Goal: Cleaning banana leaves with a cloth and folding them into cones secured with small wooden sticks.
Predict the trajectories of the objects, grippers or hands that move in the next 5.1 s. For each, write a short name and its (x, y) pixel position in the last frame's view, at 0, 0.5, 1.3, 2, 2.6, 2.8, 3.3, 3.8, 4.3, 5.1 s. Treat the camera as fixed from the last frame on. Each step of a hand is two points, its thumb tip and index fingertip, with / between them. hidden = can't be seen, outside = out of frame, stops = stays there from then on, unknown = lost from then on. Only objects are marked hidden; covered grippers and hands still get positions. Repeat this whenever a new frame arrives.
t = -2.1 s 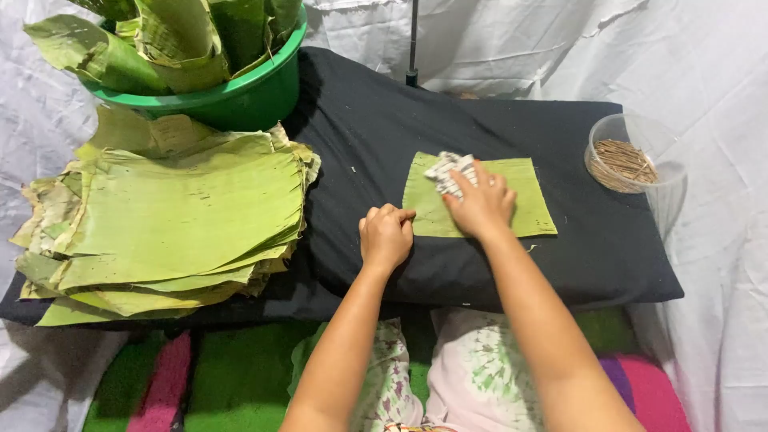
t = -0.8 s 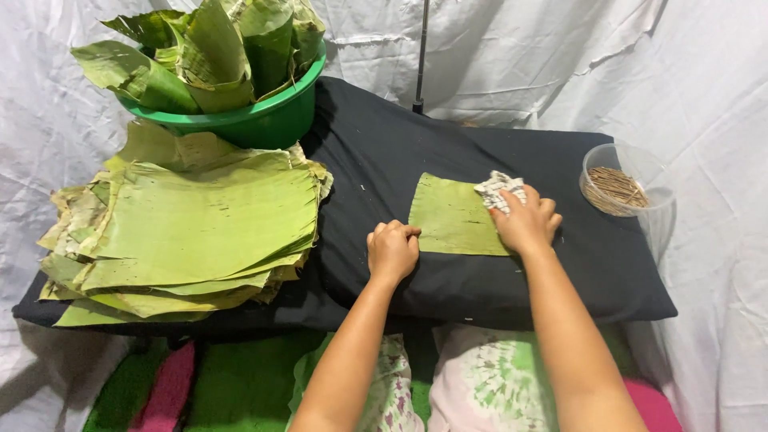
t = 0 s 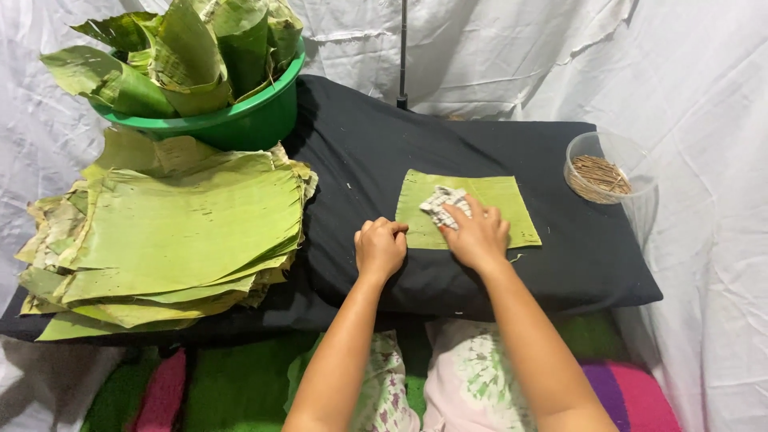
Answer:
white checkered cloth: (446, 206) (491, 201) (481, 193) (412, 183) (438, 186) (428, 203) (496, 202) (548, 208) (562, 220) (562, 220)
left hand: (399, 236)/(407, 232) (397, 235)/(405, 232) (398, 236)/(405, 232) (398, 238)/(405, 233) (399, 237)/(406, 234) (399, 237)/(405, 234) (399, 236)/(407, 233) (397, 235)/(403, 231) (404, 248)/(402, 210) (399, 226)/(403, 220)
right hand: (444, 228)/(447, 210) (490, 220)/(491, 207) (481, 213)/(485, 199) (415, 203)/(414, 189) (446, 205)/(445, 190) (432, 224)/(431, 206) (496, 224)/(496, 206) (543, 224)/(550, 210) (521, 255)/(517, 231) (541, 225)/(540, 218)

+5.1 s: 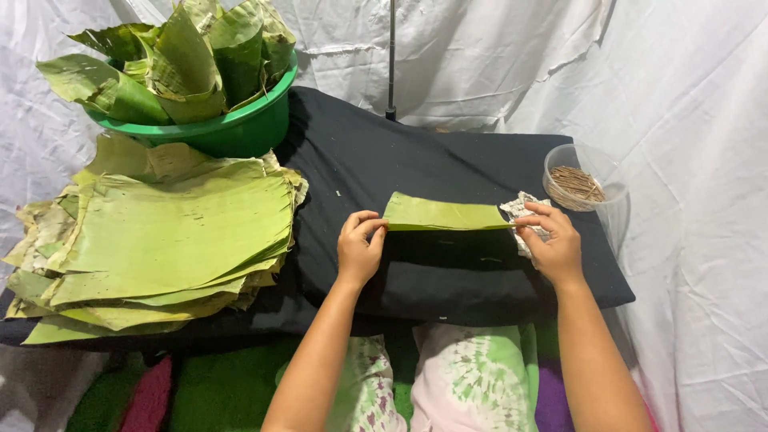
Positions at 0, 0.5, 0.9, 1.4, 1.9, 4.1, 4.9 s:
white checkered cloth: (529, 220) (529, 220) (529, 220) (526, 208) (503, 190) (468, 177) (439, 198)
left hand: (384, 230)/(388, 224) (374, 193)/(378, 187) (380, 214)/(379, 193) (386, 224)/(392, 216) stops
right hand: (519, 229)/(517, 223) (517, 182)/(519, 177) (503, 183)/(505, 177) (517, 234)/(527, 218) (504, 217)/(512, 199) (464, 200)/(470, 187) (440, 224)/(448, 205)

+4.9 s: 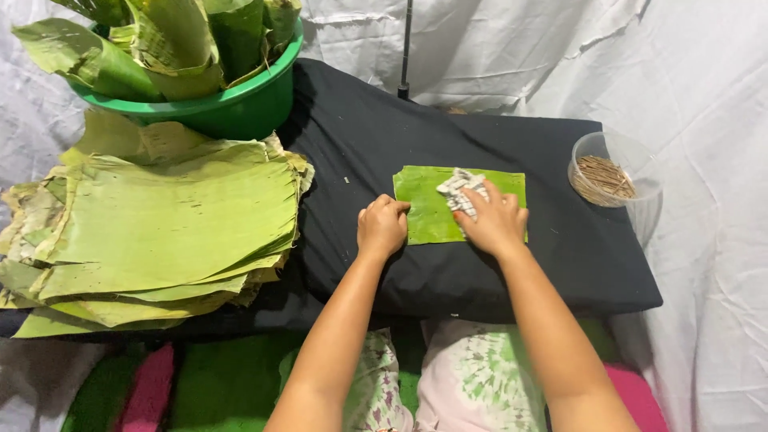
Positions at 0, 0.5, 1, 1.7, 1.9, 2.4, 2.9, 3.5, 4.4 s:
white checkered cloth: (463, 191) (490, 188) (445, 194) (429, 194) (431, 181) (492, 175) (424, 193) (483, 190) (507, 192)
left hand: (400, 213)/(409, 208) (399, 214)/(408, 208) (398, 214)/(407, 208) (400, 213)/(407, 207) (399, 212)/(408, 207) (399, 212)/(407, 205) (395, 208)/(391, 174) (396, 209)/(394, 180) (401, 212)/(407, 208)
right hand: (458, 214)/(466, 193) (485, 208)/(487, 191) (444, 218)/(446, 199) (428, 214)/(433, 194) (428, 202)/(432, 184) (486, 195)/(490, 179) (424, 216)/(427, 196) (479, 205)/(489, 195) (500, 209)/(507, 197)

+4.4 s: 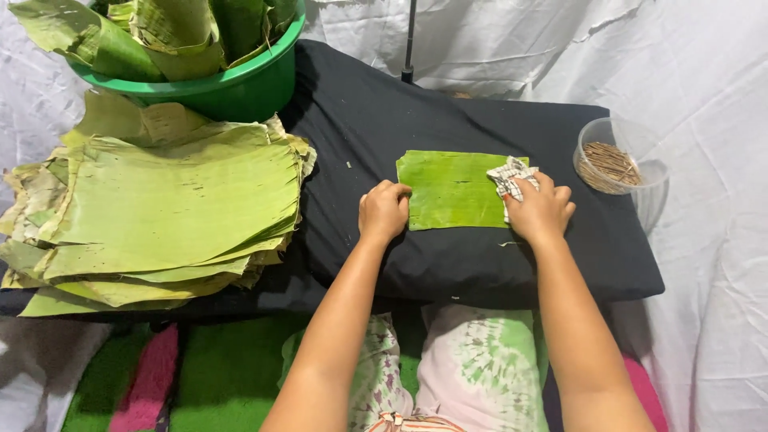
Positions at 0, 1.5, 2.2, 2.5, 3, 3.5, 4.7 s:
white checkered cloth: (512, 179) (475, 195) (468, 176) (405, 166) (448, 188) (410, 184) (410, 148)
left hand: (403, 199)/(410, 195) (402, 199)/(409, 194) (511, 216)/(505, 197) (445, 198)/(438, 184) (475, 217)/(465, 206) (437, 216)/(433, 205) (435, 172)/(436, 159)
right hand: (505, 196)/(513, 183) (528, 212)/(525, 199) stops

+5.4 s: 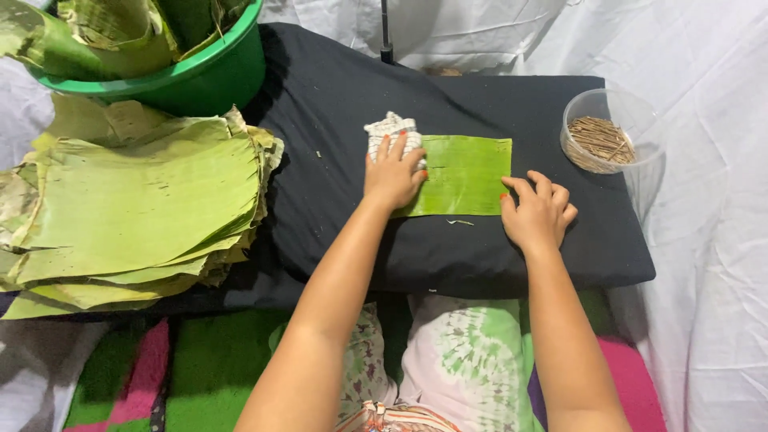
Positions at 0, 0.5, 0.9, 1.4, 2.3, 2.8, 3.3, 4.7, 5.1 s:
white checkered cloth: (394, 139) (415, 158) (379, 170) (316, 163) (328, 173) stops
small rectangular banana leaf: (450, 175) (450, 175) (450, 175) (450, 175) (438, 176) (432, 178) (434, 179) (457, 191) (454, 190)
left hand: (424, 172)/(422, 153) (437, 194)/(439, 173) (410, 209)/(410, 186) (347, 187)/(347, 175) (378, 200)/(379, 201) (366, 201)/(373, 194) (364, 198)/(371, 193) (388, 192)/(386, 162) (384, 211)/(386, 192)
right hand: (509, 198)/(506, 184) (510, 199)/(507, 185) (508, 199)/(507, 185) (509, 200)/(506, 185) (508, 200)/(504, 187) (498, 210)/(490, 195) (500, 201)/(499, 194) (516, 170)/(517, 167) (520, 172)/(520, 161)

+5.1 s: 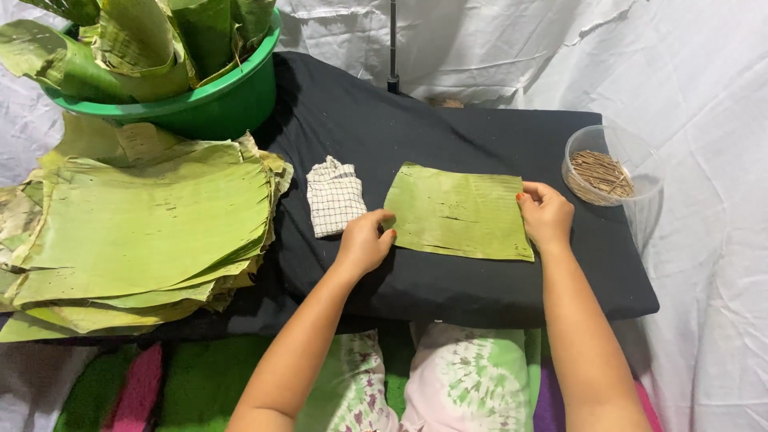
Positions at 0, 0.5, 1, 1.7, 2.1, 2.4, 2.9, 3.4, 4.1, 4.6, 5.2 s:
small rectangular banana leaf: (457, 214) (458, 210) (459, 206) (454, 208) (453, 205) (465, 206) (487, 221) (487, 219) (490, 200) (482, 195) (494, 195)
left hand: (389, 232)/(392, 213) (393, 230)/(394, 221) (393, 229)/(396, 219) (410, 217)/(356, 185) (441, 228)/(410, 187) (432, 216)/(434, 177) (446, 220)/(469, 191) (472, 297)/(483, 259) (460, 230)/(464, 228) (440, 189)/(439, 202) (485, 226)/(473, 187)
right hand: (523, 198)/(522, 188) (523, 201)/(524, 183) (525, 202)/(524, 182) (513, 204)/(519, 183) (510, 204)/(508, 192) (515, 198)/(510, 189) (521, 196)/(503, 193) (516, 195)/(502, 197) (521, 192)/(501, 199) (502, 207)/(502, 208) (507, 206)/(511, 207)

